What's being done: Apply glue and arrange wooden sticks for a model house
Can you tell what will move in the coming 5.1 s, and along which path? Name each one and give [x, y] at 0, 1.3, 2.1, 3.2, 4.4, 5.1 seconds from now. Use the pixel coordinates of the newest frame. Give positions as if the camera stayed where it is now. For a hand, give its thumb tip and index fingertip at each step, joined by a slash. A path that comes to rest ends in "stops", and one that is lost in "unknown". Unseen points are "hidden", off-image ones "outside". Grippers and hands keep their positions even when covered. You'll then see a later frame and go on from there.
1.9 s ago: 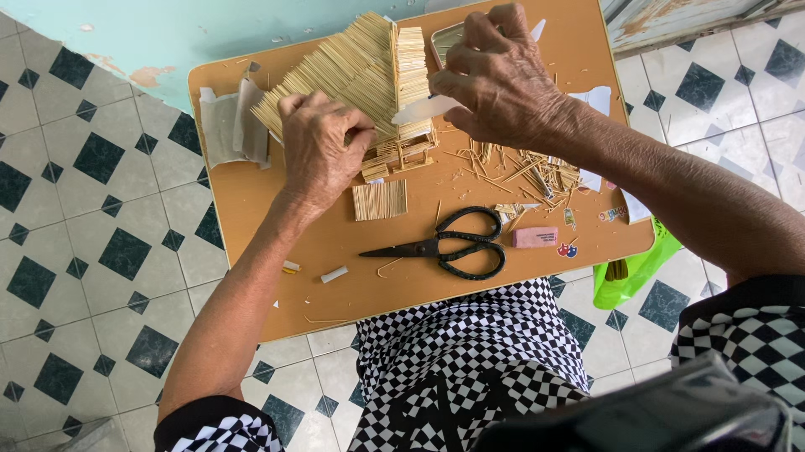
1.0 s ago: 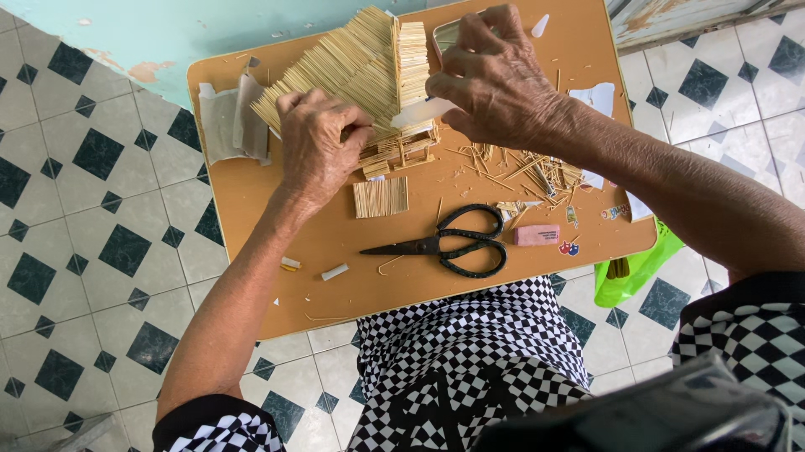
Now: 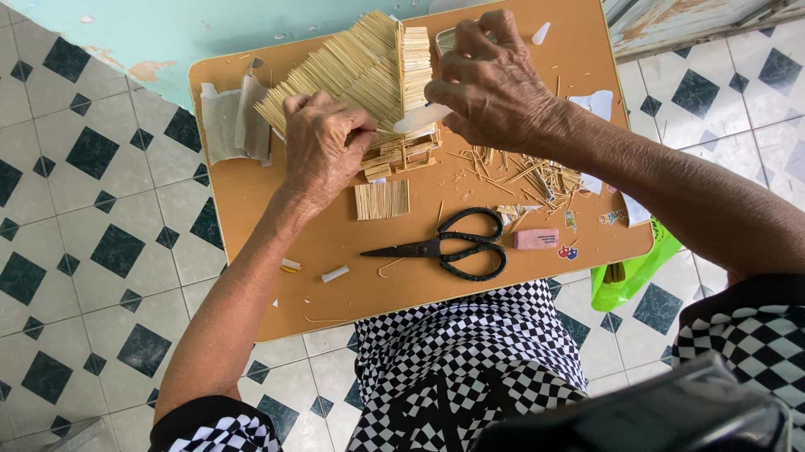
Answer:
right hand: [447, 116]/[439, 92] [446, 100]/[436, 91] [445, 104]/[431, 90] [454, 98]/[433, 83] [454, 111]/[439, 88] [456, 107]/[442, 89]

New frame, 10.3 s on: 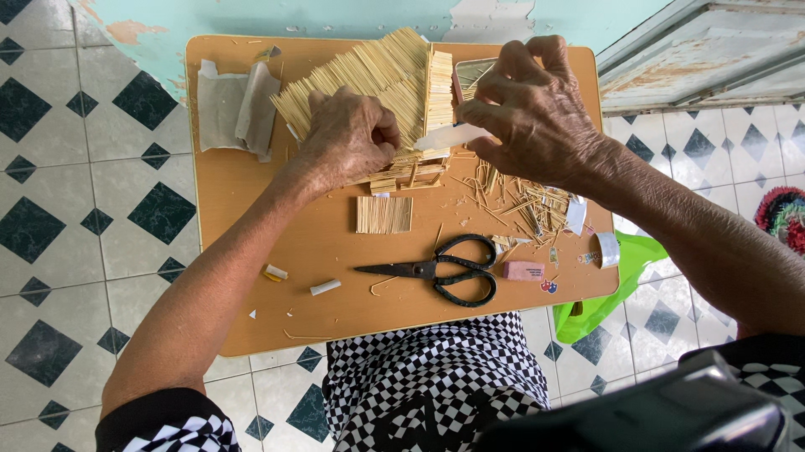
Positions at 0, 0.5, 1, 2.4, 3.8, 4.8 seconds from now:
small translucent white glue bottle: [455, 134] [465, 135] [496, 159] [573, 158] [573, 160] [537, 115]
left hand: [382, 143]/[394, 153] [380, 146]/[391, 153] [371, 141]/[390, 154] [372, 153]/[376, 156] [369, 159]/[375, 155] [401, 252]/[377, 254]
right hand: [479, 133]/[465, 115] [473, 136]/[473, 116] [489, 175]/[496, 150] [551, 174]/[569, 164] [555, 177]/[567, 164] [524, 122]/[535, 108]

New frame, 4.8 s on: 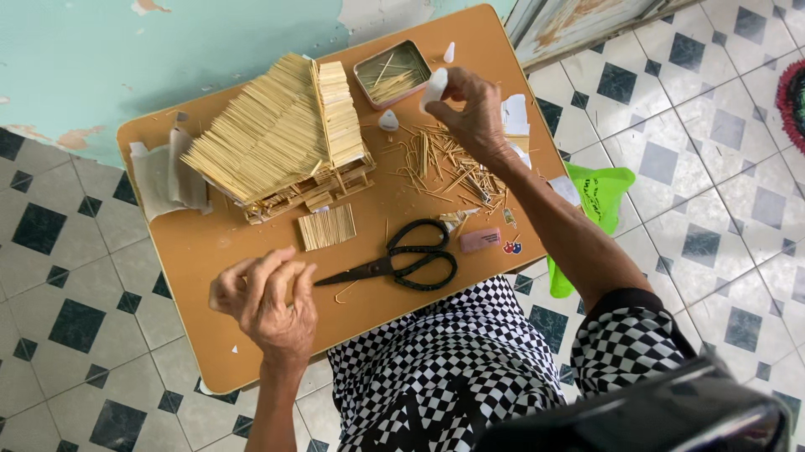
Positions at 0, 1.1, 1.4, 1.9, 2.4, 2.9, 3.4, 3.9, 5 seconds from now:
left hand: [317, 261]/[300, 269] [313, 270]/[308, 252] [307, 268]/[303, 255] [288, 272]/[287, 260] [287, 270]/[287, 260] [284, 269]/[286, 265] [284, 274]/[281, 270] [283, 275]/[282, 273] [283, 280]/[282, 278]
right hand: [430, 100]/[433, 83] [420, 133]/[418, 122] [327, 183]/[322, 174] [302, 177]/[307, 171] [299, 168]/[310, 165] [296, 144]/[296, 154] [309, 139]/[303, 159] [314, 145]/[308, 161] [315, 150]/[306, 160]

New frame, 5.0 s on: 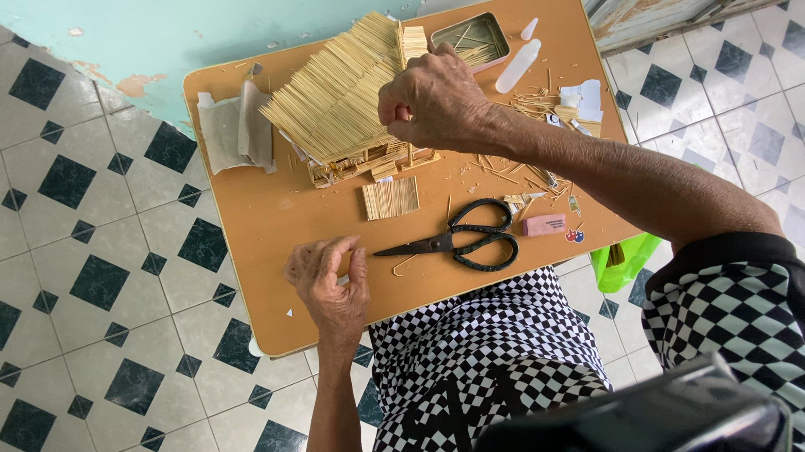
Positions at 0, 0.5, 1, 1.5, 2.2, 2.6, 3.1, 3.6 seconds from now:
left hand: [358, 243]/[358, 241] [360, 242]/[360, 242] [364, 239]/[364, 239] [364, 241]/[364, 239] [368, 241]/[366, 241] [404, 244]/[404, 238] [418, 247]/[420, 241] [424, 243]/[424, 240]
right hand: [399, 113]/[389, 123] [397, 115]/[391, 124] [397, 113]/[395, 124] [396, 115]/[395, 125] [427, 107]/[424, 120] [468, 158]/[469, 154] [452, 166]/[454, 164] [454, 152]/[457, 160]

